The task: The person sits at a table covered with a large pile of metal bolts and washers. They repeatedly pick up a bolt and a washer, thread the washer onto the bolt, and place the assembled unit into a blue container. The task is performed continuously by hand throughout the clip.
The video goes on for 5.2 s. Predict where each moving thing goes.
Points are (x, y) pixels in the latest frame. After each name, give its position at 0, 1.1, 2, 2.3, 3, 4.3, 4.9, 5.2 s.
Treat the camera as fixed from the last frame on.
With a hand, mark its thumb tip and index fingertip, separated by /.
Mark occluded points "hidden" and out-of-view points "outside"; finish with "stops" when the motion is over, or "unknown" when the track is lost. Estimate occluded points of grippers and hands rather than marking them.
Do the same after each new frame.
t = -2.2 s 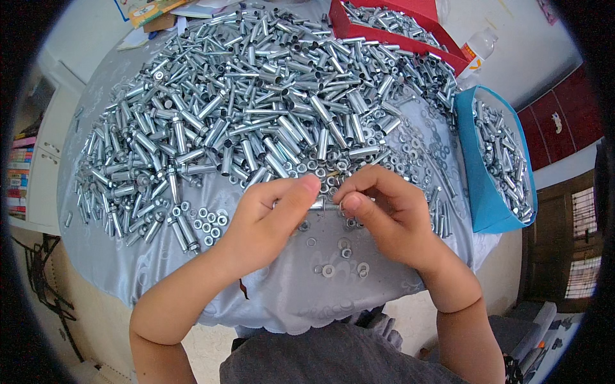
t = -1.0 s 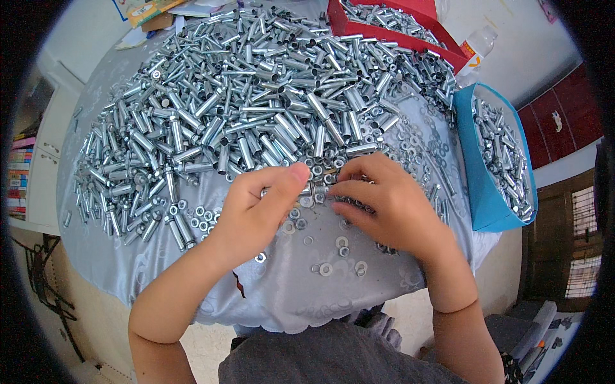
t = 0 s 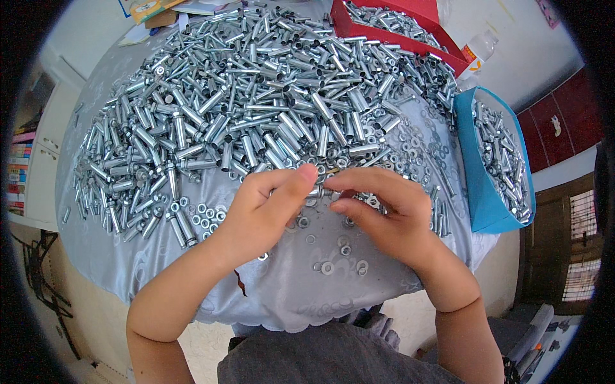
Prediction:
steel sleeve anchor bolt: (307, 193) (310, 211) (305, 208) (307, 206) (313, 217) (310, 191) (309, 189) (313, 194)
small steel washer: (321, 192) (330, 208) hidden hidden hidden hidden hidden hidden
steel hex nut: (335, 195) (339, 208) (340, 208) (344, 204) (350, 214) (343, 195) (338, 198) (335, 200)
left hand: (307, 171)/(299, 214) (320, 200)/(304, 215) (329, 207)/(305, 215) (331, 211)/(312, 212) (336, 219)/(319, 220) (328, 191)/(315, 193) (310, 186)/(303, 179) (313, 194)/(304, 184)
right hand: (337, 207)/(333, 181) (343, 212)/(339, 205) (343, 223)/(340, 194) (341, 226)/(343, 192) (344, 234)/(343, 202) (343, 221)/(341, 180) (332, 217)/(326, 187) (338, 213)/(336, 192)

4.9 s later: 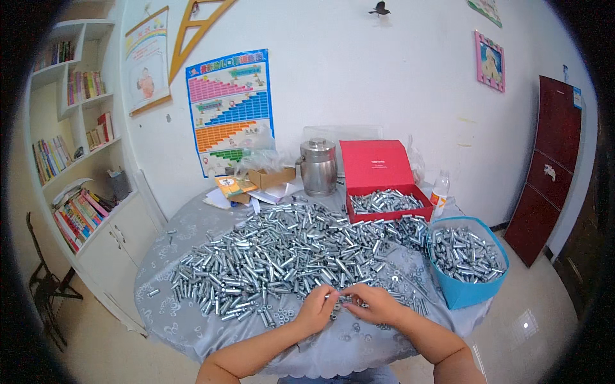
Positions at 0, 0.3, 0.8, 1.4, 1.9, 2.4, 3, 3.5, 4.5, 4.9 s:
steel sleeve anchor bolt: (336, 299) (337, 298) (342, 302) (343, 307) (348, 311) (346, 303) (344, 298) (291, 252) hidden hidden
left hand: (336, 295)/(333, 295) (337, 297)/(334, 295) (339, 299)/(336, 301) (340, 301)/(337, 303) (342, 302)/(339, 310) (341, 297)/(339, 313) (346, 303)/(342, 298) (275, 254)/(296, 261) (317, 301)/(313, 296) (321, 299)/(316, 293)
right hand: (347, 308)/(343, 294) (349, 304)/(347, 294) (348, 308)/(347, 294) (345, 315)/(354, 309) (347, 323)/(357, 316) (349, 307)/(358, 311) (353, 299)/(358, 307) (394, 261)/(384, 261) (392, 257)/(391, 262) (371, 276)/(371, 272)

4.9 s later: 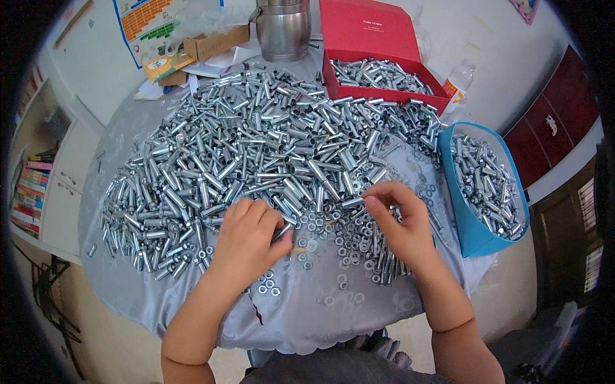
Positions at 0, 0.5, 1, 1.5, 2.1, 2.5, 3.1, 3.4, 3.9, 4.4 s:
hollow steel sleeve: (283, 231) (290, 231) (298, 230) (304, 227) (308, 226) (307, 227) (309, 249) (310, 248) (315, 236) (314, 255)
threaded steel bolt: hidden hidden hidden hidden (366, 216) (365, 207) (344, 227) (326, 238) (315, 240) (320, 254)
left hand: (286, 235)/(277, 227) (301, 235)/(293, 237) (308, 236)/(300, 224) (300, 234)/(303, 220) (307, 234)/(309, 221) (307, 233)/(308, 216) (323, 255)/(320, 237) (323, 254)/(319, 235) (318, 250)/(315, 221) (325, 263)/(313, 249)
right hand: (370, 203)/(368, 196) (351, 210)/(324, 189) (359, 210)/(348, 192) (388, 195)/(382, 188) (370, 223)/(370, 212) (370, 219)/(372, 213) (353, 233)/(354, 218) (341, 243)/(334, 222) (373, 202)/(372, 195) (334, 261)/(338, 272)

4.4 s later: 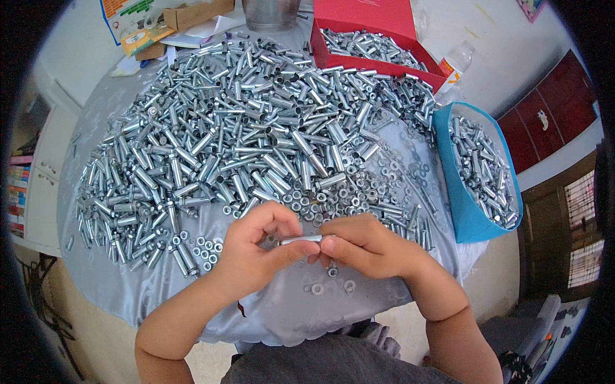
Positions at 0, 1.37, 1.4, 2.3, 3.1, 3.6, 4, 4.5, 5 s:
hollow steel sleeve: (300, 240) (277, 223) (276, 223) (285, 230) (287, 229) (288, 231) (291, 233) (280, 222) (279, 222)
threaded steel bolt: (307, 239) (286, 222) (286, 223) (296, 230) (298, 229) (299, 231) (301, 233) (290, 221) (289, 221)
left hand: (313, 250)/(299, 233) (273, 204)/(270, 231) (273, 204)/(269, 231) (279, 212)/(274, 234) (282, 211)/(274, 232) (284, 215)/(280, 232) (286, 217)/(278, 235) (272, 203)/(270, 229) (271, 204)/(269, 227)
right hand: (324, 248)/(327, 259) (393, 173)/(400, 153) (392, 173)/(399, 153) (392, 173)/(391, 158) (387, 160)/(367, 153) (384, 185)/(349, 156) (385, 174)/(364, 167) (364, 195)/(356, 179) (336, 222)/(336, 212)

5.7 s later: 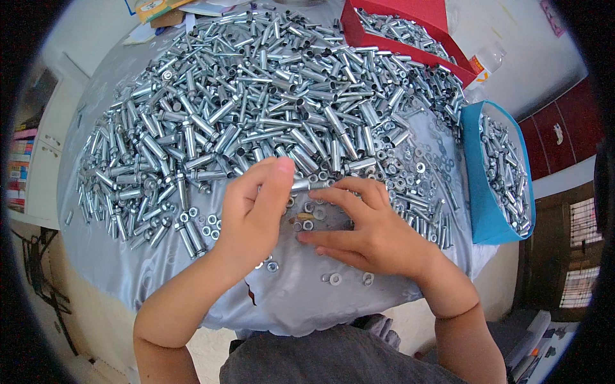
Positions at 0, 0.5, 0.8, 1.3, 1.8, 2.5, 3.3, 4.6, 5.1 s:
hollow steel sleeve: (297, 186) (284, 173) (292, 180) (299, 185) (314, 207) (313, 204) (305, 201) (310, 199) (317, 204)
threaded steel bolt: (307, 185) (295, 172) (302, 179) (307, 183) (323, 207) (323, 205) (315, 202) (317, 199) (322, 204)
small steel washer: (307, 226) (307, 226) (299, 241) (320, 226) (345, 207) (343, 210) (324, 204) (327, 201) (334, 206)
left hand: (281, 166)/(284, 198) (265, 149)/(275, 189) (272, 154)/(280, 195) (285, 168)/(293, 191) (311, 190)/(306, 206) (307, 187)/(305, 204) (299, 166)/(312, 212) (304, 168)/(299, 217) (308, 175)/(315, 216)
right hand: (326, 251)/(312, 239) (314, 245)/(299, 225) (315, 245)/(306, 231) (323, 246)/(321, 236) (348, 212)/(351, 198) (344, 220)/(345, 200) (343, 254)/(345, 216) (350, 217)/(351, 189) (348, 215)/(347, 192)

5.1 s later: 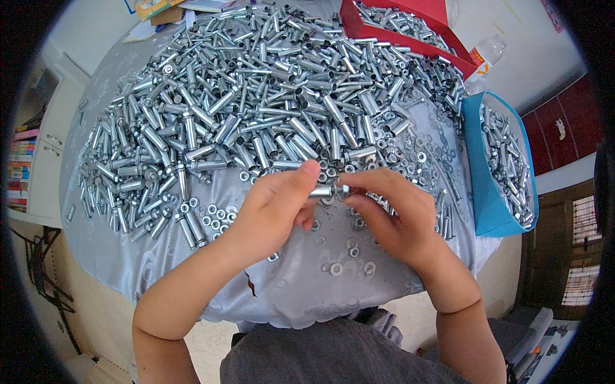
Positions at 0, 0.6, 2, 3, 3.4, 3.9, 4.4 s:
hollow steel sleeve: (317, 192) (321, 200) (333, 211) (330, 227) (339, 239) (157, 109) hidden
threaded steel bolt: (323, 192) (327, 201) (339, 212) (337, 228) (343, 238) (156, 105) hidden
small steel washer: (333, 192) (338, 202) (351, 212) (359, 229) (360, 234) (151, 84) hidden
steel hex nut: (343, 192) (345, 204) (358, 213) (366, 229) (366, 233) (150, 79) hidden
left hand: (308, 163)/(315, 205) (314, 174)/(318, 211) (333, 199)/(328, 215) (345, 232)/(329, 230) (346, 255)/(324, 234) (128, 125)/(212, 103) (276, 146)/(302, 153)
right hand: (349, 202)/(347, 179) (344, 221)/(346, 196) (342, 231)/(343, 202) (348, 243)/(357, 217) (356, 247)/(360, 245) (368, 186)/(356, 208) (392, 160)/(383, 179)

